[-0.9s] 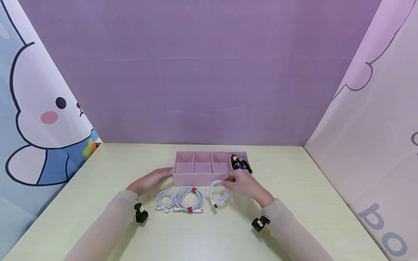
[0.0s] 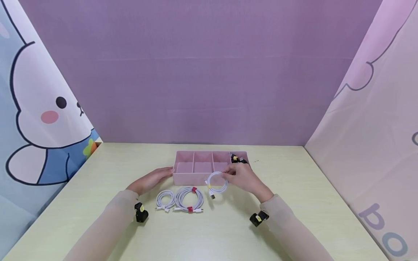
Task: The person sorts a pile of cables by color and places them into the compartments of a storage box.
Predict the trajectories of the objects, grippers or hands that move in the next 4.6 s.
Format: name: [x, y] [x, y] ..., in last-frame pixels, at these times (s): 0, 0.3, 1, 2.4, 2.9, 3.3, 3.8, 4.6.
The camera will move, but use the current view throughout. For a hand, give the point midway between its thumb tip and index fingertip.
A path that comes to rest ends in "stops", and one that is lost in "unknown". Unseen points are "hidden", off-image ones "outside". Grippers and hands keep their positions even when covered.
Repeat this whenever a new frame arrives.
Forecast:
white coiled cable with yellow tie: [217, 183] [216, 181] [212, 175] [207, 164] [207, 161] [206, 160] [205, 159] [204, 166]
right hand: [220, 176] [219, 174] [215, 168] [211, 158] [211, 156] [210, 155] stops

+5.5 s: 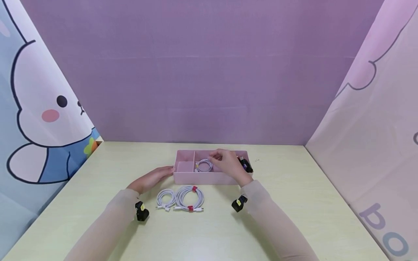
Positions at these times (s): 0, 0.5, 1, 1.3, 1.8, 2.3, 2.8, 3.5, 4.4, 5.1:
right hand: [207, 158] [206, 161] [206, 164] [205, 166] [203, 173] [202, 179] [200, 186] [197, 192] [195, 193] [195, 196]

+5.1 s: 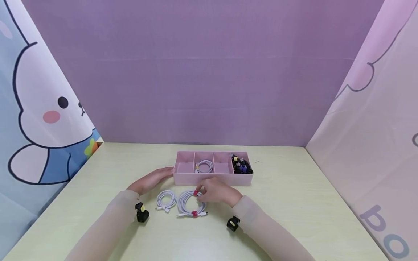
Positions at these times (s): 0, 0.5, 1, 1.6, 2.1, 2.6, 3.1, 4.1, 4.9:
large white coiled cable with red ties: [192, 204] [192, 205] [193, 206] [193, 205] [195, 204] [197, 202] [197, 199] [199, 189] [201, 181]
right hand: [196, 197] [194, 197] [196, 198] [197, 196] [198, 195] [201, 193] [201, 191] [205, 182] [208, 175]

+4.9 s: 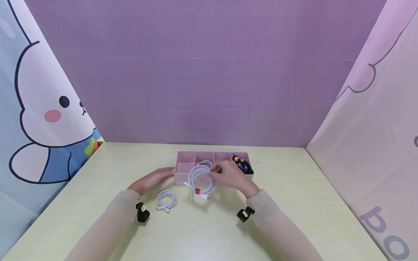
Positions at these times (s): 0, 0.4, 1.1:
large white coiled cable with red ties: [202, 181] [204, 176] [206, 169]
right hand: [208, 175] [210, 171] [213, 165]

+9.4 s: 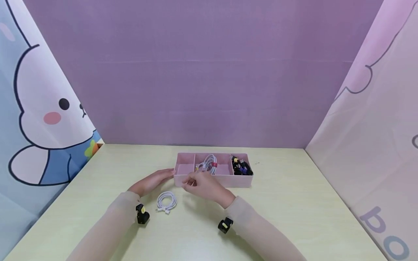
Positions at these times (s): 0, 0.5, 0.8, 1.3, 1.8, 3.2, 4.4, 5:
small white coiled cable with white tie: [167, 202] [167, 202] [167, 202] [167, 202] [167, 202] [168, 206] [173, 208] [174, 207]
right hand: [181, 186] [179, 188] [178, 189] [177, 191] [173, 193] [173, 205] [175, 203] [175, 200]

